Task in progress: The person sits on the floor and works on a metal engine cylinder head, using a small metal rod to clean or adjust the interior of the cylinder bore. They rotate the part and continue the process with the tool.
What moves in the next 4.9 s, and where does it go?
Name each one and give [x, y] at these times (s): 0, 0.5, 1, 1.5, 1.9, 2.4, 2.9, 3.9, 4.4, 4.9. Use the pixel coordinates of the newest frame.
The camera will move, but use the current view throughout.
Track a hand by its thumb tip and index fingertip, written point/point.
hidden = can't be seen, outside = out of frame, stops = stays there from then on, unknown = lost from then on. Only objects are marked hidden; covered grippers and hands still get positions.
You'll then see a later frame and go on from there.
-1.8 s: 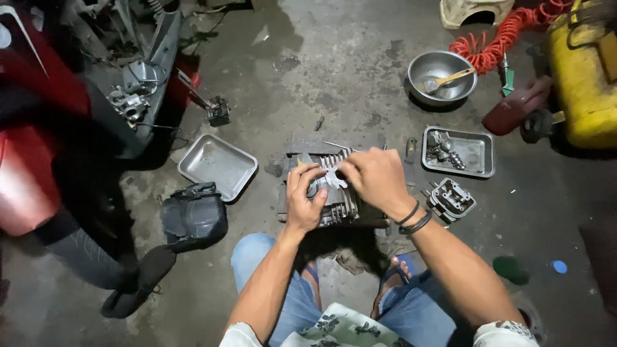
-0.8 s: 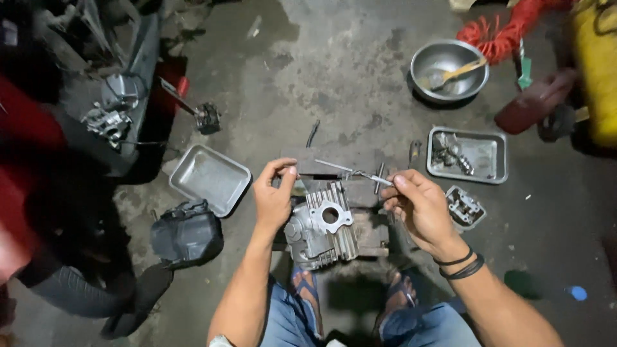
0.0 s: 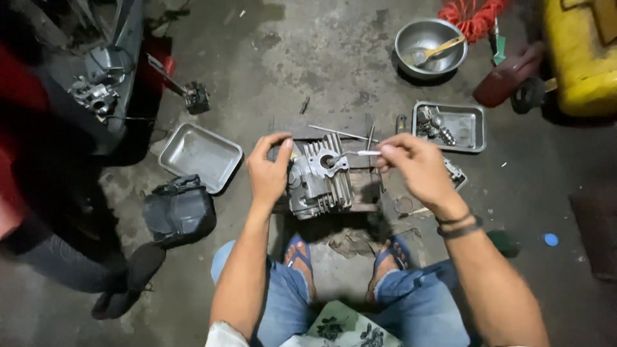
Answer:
small bent metal rod tool: [361, 153] [365, 147] [372, 144] [372, 146] [359, 154] [344, 165] [377, 151] [352, 169] [358, 168] [375, 167]
left hand: [287, 139]/[289, 134] [296, 145]/[296, 140] [307, 151]/[306, 143] [321, 155]/[315, 140] [328, 156]/[324, 142] [340, 165]/[336, 153] [331, 157]/[318, 129] [326, 147]/[323, 135] [324, 147]/[323, 137] [314, 141]/[315, 132]
right hand: [382, 152]/[377, 148] [389, 145]/[384, 141] [392, 151]/[391, 144] [389, 150]/[390, 145] [373, 157]/[372, 150] [354, 169]/[354, 159] [377, 159]/[378, 151] [358, 175]/[358, 168] [361, 173]/[364, 170] [384, 175]/[386, 170]

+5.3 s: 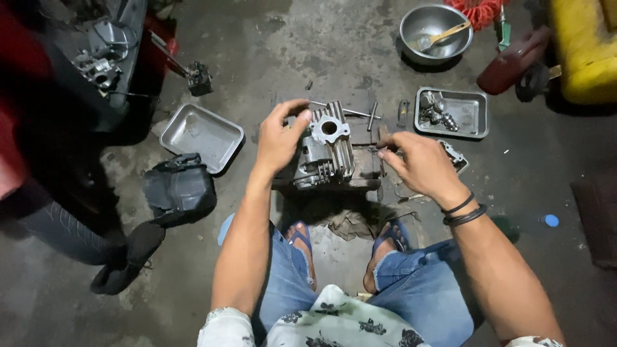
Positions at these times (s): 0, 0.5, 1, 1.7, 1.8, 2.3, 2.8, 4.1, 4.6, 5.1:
small bent metal rod tool: [376, 148] [353, 147] [340, 147] [343, 146] [341, 145] [338, 144] [336, 144] [343, 156] hidden hidden
left hand: [306, 113]/[307, 103] [328, 116]/[319, 96] [327, 127]/[318, 114] [324, 131]/[315, 115] [324, 131]/[315, 116] [323, 132]/[315, 117] [320, 129]/[315, 119] [318, 125]/[314, 115] [317, 124]/[312, 114] [312, 119]/[315, 113]
right hand: [386, 156]/[384, 149] [353, 156]/[357, 150] [342, 152]/[348, 150] [349, 147]/[359, 150] [346, 150]/[355, 150] [342, 146]/[350, 153] [341, 146]/[349, 157] [348, 159]/[357, 160] [336, 165]/[347, 166] [335, 162]/[347, 170]

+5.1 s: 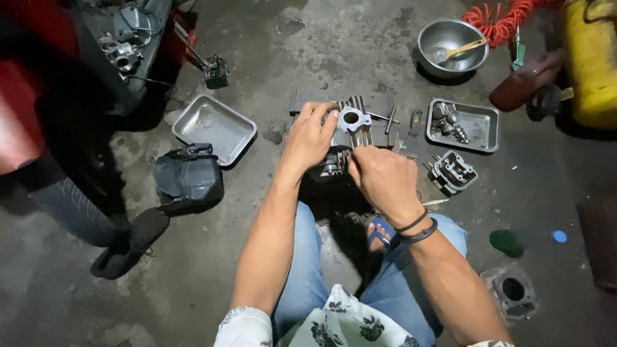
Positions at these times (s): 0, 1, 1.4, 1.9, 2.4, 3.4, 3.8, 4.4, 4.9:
small bent metal rod tool: hidden hidden hidden hidden [354, 140] hidden hidden [364, 166] hidden
right hand: [354, 156]/[364, 166] [366, 159]/[376, 161] [351, 160]/[361, 168] [354, 179]/[362, 185] [360, 143]/[368, 150] [355, 166]/[357, 166] [370, 170]/[373, 172] [370, 168]/[373, 163] [363, 161]/[366, 162]

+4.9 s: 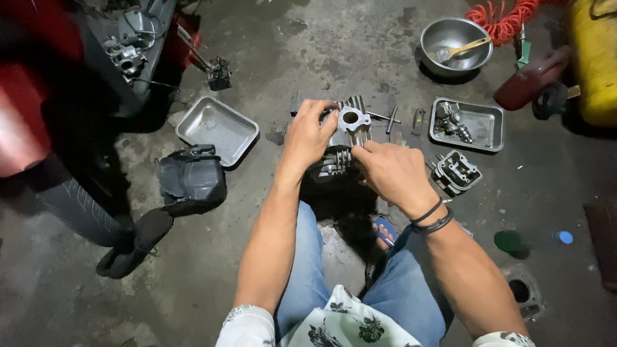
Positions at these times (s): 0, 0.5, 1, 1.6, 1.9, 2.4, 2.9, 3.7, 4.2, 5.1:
left hand: [336, 113]/[335, 107] [337, 115]/[336, 109] [340, 115]/[344, 116] [340, 118]/[343, 120] stops
right hand: [363, 160]/[367, 161] [364, 154]/[367, 157] [368, 148]/[371, 151] [370, 144]/[370, 148] [367, 134]/[367, 138] [365, 133]/[368, 131] [380, 155]/[385, 156] [380, 150]/[385, 156] [372, 134]/[374, 138] [377, 158]/[380, 163]

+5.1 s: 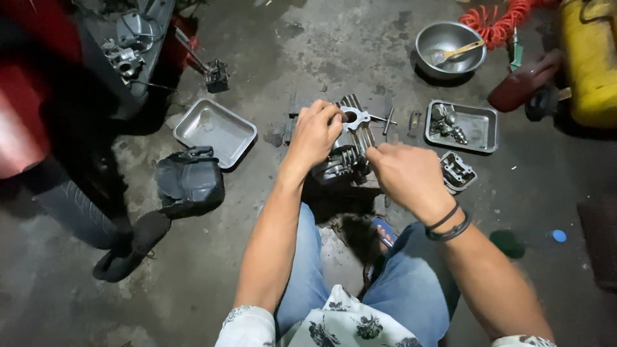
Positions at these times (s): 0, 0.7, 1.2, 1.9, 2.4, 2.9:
small bent metal rod tool: hidden [377, 170] [372, 164] [371, 156] hidden hidden
right hand: [376, 157]/[379, 162] [373, 174]/[384, 169] [367, 169]/[373, 177] [371, 157]/[376, 166] [372, 161]/[385, 168] [375, 157]/[382, 165]

